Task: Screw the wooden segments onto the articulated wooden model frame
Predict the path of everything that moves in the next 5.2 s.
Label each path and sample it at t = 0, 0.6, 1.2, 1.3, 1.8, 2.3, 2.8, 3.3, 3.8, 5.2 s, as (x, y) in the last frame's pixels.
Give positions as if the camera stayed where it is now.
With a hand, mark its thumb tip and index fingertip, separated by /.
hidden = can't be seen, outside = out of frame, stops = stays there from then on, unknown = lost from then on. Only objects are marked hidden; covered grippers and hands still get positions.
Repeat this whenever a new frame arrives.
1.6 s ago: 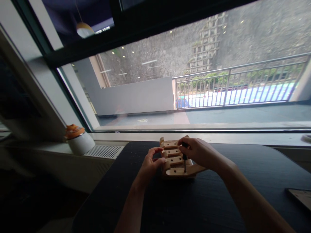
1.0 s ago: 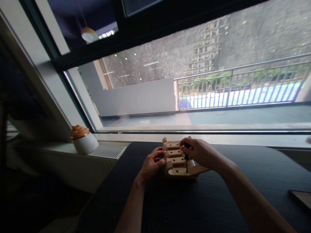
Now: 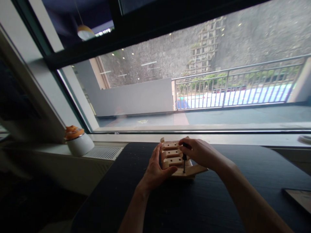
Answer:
left hand: (174, 168)/(161, 144) (182, 175)/(183, 161) (187, 166)/(186, 163) (187, 167)/(185, 165) (188, 165)/(186, 166) (187, 165)/(186, 164) (187, 164)/(185, 163) (186, 164)/(184, 165) (186, 164)/(183, 166) (186, 173)/(181, 176)
right hand: (180, 147)/(179, 146) (182, 150)/(177, 145) (180, 150)/(176, 149) (180, 149)/(176, 146) (188, 157)/(190, 147) (189, 153)/(189, 151) (190, 151)/(191, 154) (189, 150)/(192, 155) (188, 148)/(190, 143) (185, 148)/(181, 153)

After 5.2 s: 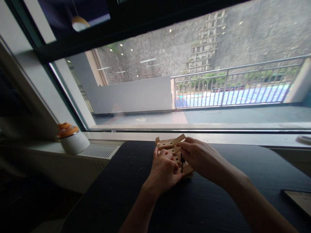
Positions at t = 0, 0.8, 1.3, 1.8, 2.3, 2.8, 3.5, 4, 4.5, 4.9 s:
right hand: (183, 148)/(179, 153) (183, 145)/(182, 151) (181, 149)/(178, 155) (182, 148)/(185, 155) (180, 150)/(183, 159) (178, 152)/(178, 160) (180, 150)/(183, 158) (182, 145)/(185, 152) (177, 151)/(178, 159) (183, 145)/(185, 150)

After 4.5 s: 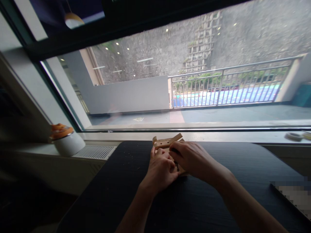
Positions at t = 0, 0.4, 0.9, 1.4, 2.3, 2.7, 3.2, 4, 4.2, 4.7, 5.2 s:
left hand: (180, 171)/(175, 174) (179, 170)/(174, 174) (179, 171)/(174, 174) (180, 171)/(175, 174) (179, 171)/(177, 171) (180, 173)/(175, 175) (179, 172)/(175, 175) (180, 172)/(179, 168) (179, 171)/(175, 175) (170, 165)/(169, 153) (166, 174)/(162, 164)
right hand: (173, 150)/(174, 157) (179, 143)/(181, 149) (177, 148)/(180, 154) (177, 150)/(179, 159) (174, 154)/(176, 160) (177, 150)/(182, 154) (175, 155)/(173, 159) (173, 157)/(172, 161) (175, 152)/(179, 157) (174, 150)/(175, 153) (169, 157)/(173, 159)

